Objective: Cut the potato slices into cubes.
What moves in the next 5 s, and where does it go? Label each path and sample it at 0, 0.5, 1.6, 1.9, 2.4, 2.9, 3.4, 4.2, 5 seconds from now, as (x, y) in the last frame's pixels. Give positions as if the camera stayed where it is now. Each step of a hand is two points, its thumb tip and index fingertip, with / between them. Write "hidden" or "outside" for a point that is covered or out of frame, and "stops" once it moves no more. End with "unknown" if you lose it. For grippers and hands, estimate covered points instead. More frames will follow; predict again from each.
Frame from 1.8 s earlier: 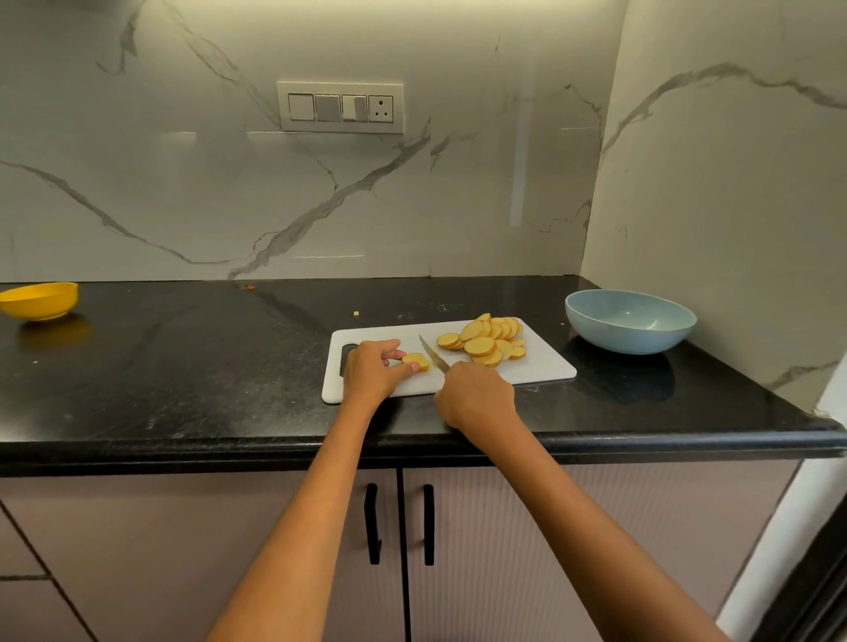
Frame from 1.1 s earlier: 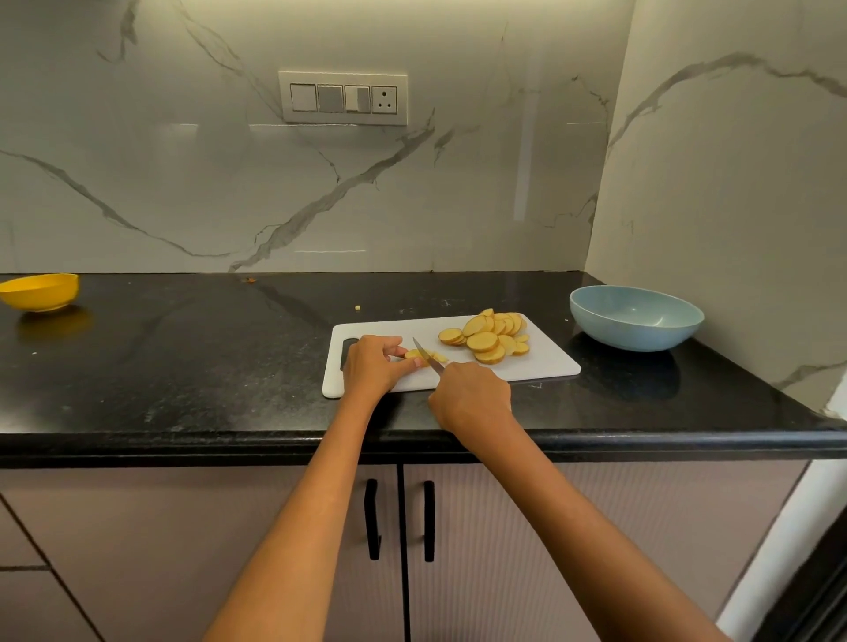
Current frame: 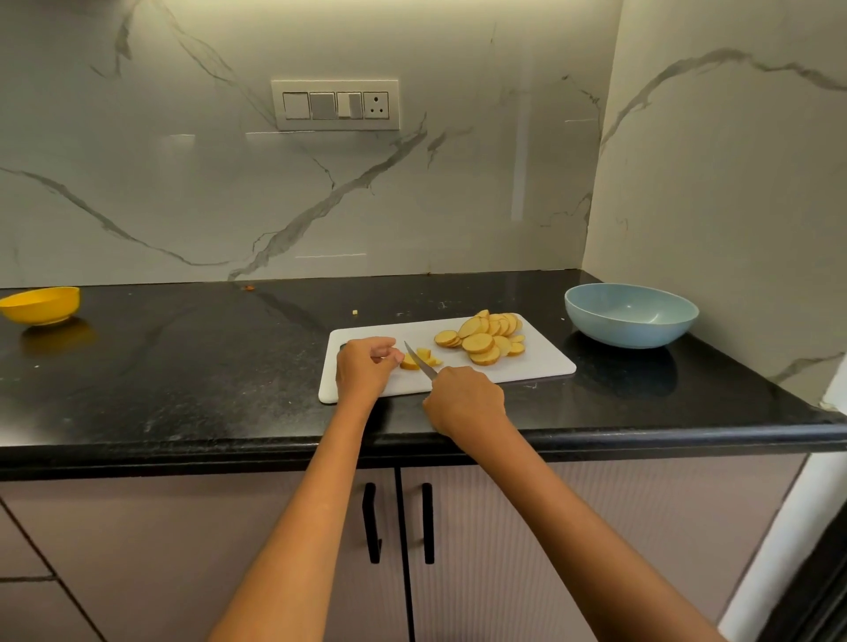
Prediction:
small kitchen knife: (426, 368) (423, 368) (427, 369) (430, 372) (431, 371) (463, 326) (461, 301) (460, 314) (436, 362)
left hand: (398, 353)/(389, 339) (404, 359)/(401, 351) (386, 362)/(412, 344) (378, 369)/(422, 356) (382, 370)/(424, 357) (442, 366)/(423, 331) (384, 348)/(433, 327) (430, 368)/(425, 342) (414, 369)/(404, 346)
right hand: (435, 388)/(442, 381) (432, 390)/(439, 382) (435, 388)/(445, 384) (438, 391)/(448, 388) (441, 390)/(447, 385) (479, 357)/(479, 354) (472, 318)/(473, 326) (473, 332)/(473, 338) (448, 382)/(449, 377)

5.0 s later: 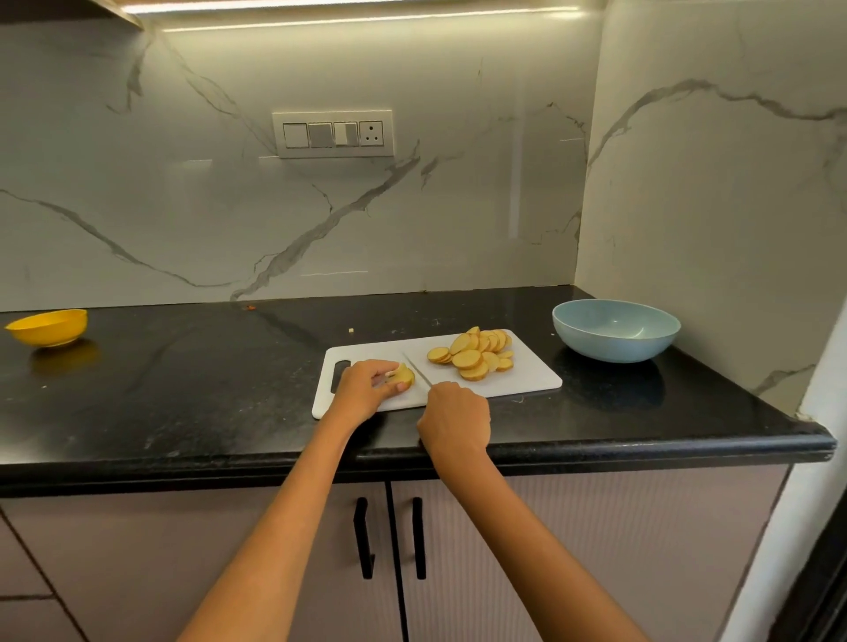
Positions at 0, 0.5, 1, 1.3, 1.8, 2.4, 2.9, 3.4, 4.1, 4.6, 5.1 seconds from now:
left hand: (405, 385)/(395, 364) (404, 383)/(397, 361) (405, 382)/(396, 360) (409, 378)/(395, 356) (398, 353)/(402, 366) (405, 387)/(395, 358) (400, 382)/(393, 358) stops
right hand: (436, 398)/(438, 393) (438, 399)/(440, 396) (429, 397)/(436, 395) (434, 397)/(441, 396) (439, 387)/(443, 387) (434, 397)/(437, 394) (431, 404)/(434, 401) (424, 403)/(432, 400) (436, 392)/(440, 392) (430, 393)/(433, 391) (418, 396)/(426, 392)

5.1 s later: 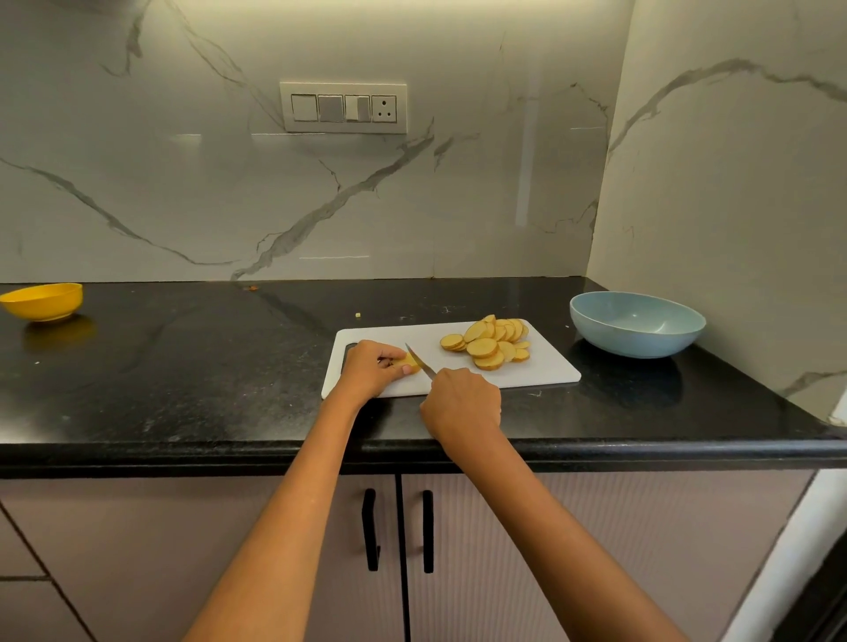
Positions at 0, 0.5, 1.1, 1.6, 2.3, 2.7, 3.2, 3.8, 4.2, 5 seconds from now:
left hand: (411, 367)/(404, 351) (413, 365)/(405, 365) (412, 363)/(405, 350) (414, 363)/(410, 370) (410, 364)/(399, 352) (409, 365)/(401, 354) (408, 364)/(407, 361) (409, 363)/(408, 365) (388, 355)/(386, 343) (396, 362)/(395, 354)

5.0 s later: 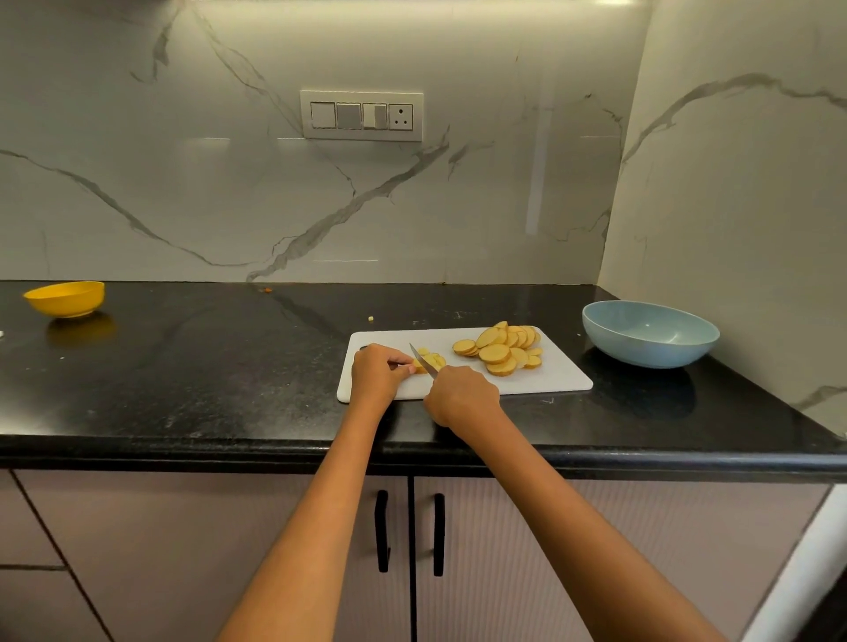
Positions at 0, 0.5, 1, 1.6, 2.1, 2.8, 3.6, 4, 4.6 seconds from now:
small kitchen knife: (430, 368) (428, 374) (432, 369) (431, 368) (426, 368) (430, 375) (475, 303) (463, 249) (469, 260)
potato slice: (427, 361) (428, 361) (428, 362) (427, 361) (426, 361) (428, 361) (430, 362) (425, 354) (416, 346)
left hand: (410, 366)/(408, 358) (412, 365)/(408, 360) (415, 366)/(411, 360) (405, 365)/(403, 357) (405, 366)/(405, 359) (409, 366)/(407, 360) (419, 364)/(416, 354) (444, 352)/(439, 351) (414, 344)/(412, 330)
right hand: (435, 389)/(443, 383) (432, 396)/(440, 387) (441, 391)/(444, 384) (437, 387)/(445, 384) (436, 389)/(444, 384) (439, 393)/(449, 403) (479, 320)/(471, 348) (463, 273)/(453, 291) (470, 277)/(460, 295)

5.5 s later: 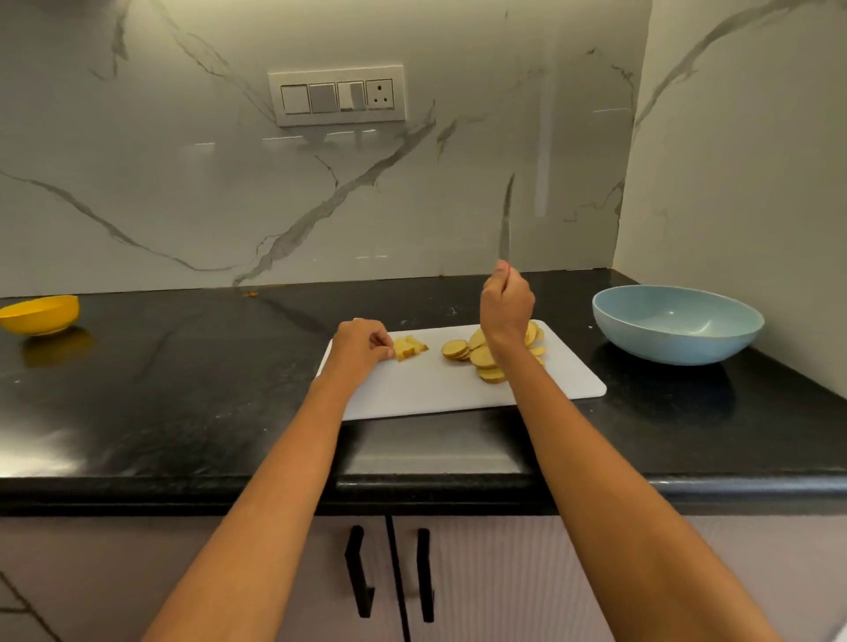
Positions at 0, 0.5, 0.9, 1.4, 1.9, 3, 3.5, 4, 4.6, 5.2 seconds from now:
small kitchen knife: (504, 244) (485, 236) (475, 236) (482, 234) (488, 235) (443, 341) (451, 377) (444, 378) (446, 385) (446, 384)
potato slice: (454, 348) (454, 348) (454, 348) (453, 346) (452, 342) (432, 374) stops
left hand: (391, 351)/(387, 348) (404, 350)/(410, 344) (449, 346)/(444, 322) (458, 354)/(452, 333) (450, 340)/(447, 331) (441, 379)/(424, 348) (435, 376)/(428, 358) (435, 378)/(430, 360) (434, 375)/(430, 360) (428, 374)/(423, 360)
right hand: (501, 263)/(485, 286) (488, 257)/(472, 283) (476, 256)/(459, 276) (483, 257)/(468, 281) (490, 257)/(475, 281) (462, 351)/(459, 360) (466, 398)/(468, 391) (459, 396)/(458, 388) (459, 407)/(460, 390) (460, 408)/(463, 395)

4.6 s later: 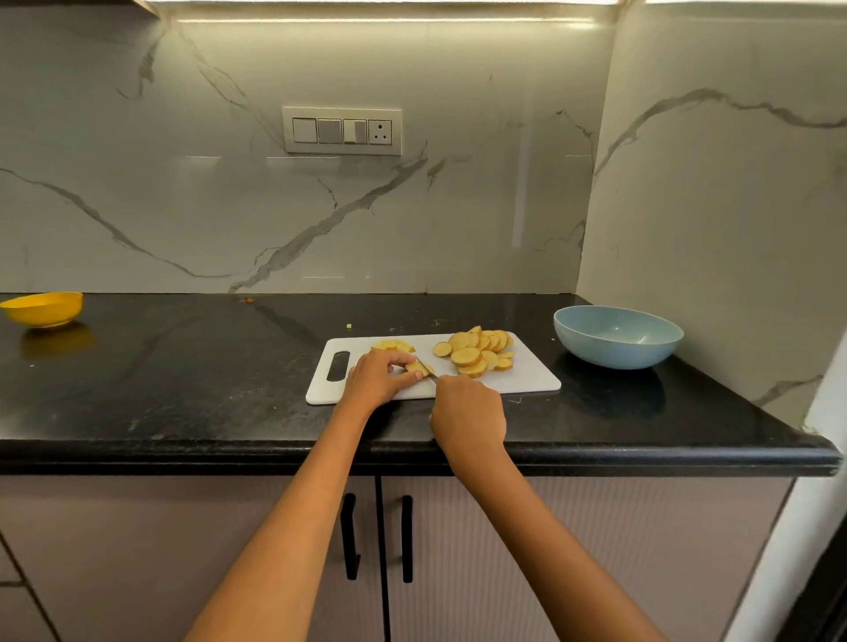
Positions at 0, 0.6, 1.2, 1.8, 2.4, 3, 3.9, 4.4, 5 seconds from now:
small kitchen knife: (431, 373) (432, 373) (423, 371) (439, 375) (429, 376) (420, 370) (440, 347) (457, 311) (439, 369)
left hand: (421, 369)/(417, 357) (415, 368)/(411, 357) (413, 369)/(413, 363) (405, 361)/(406, 354) (407, 366)/(405, 360) (408, 366)/(406, 361) (395, 365)/(401, 357) (405, 373)/(437, 370) (408, 375)/(395, 351)
right hand: (442, 390)/(443, 378) (443, 391)/(445, 382) (436, 379)/(433, 372) (450, 396)/(451, 389) (436, 392)/(441, 381) (435, 376)/(432, 368) (452, 365)/(453, 357) (466, 327)/(473, 302) (454, 380)/(453, 378)

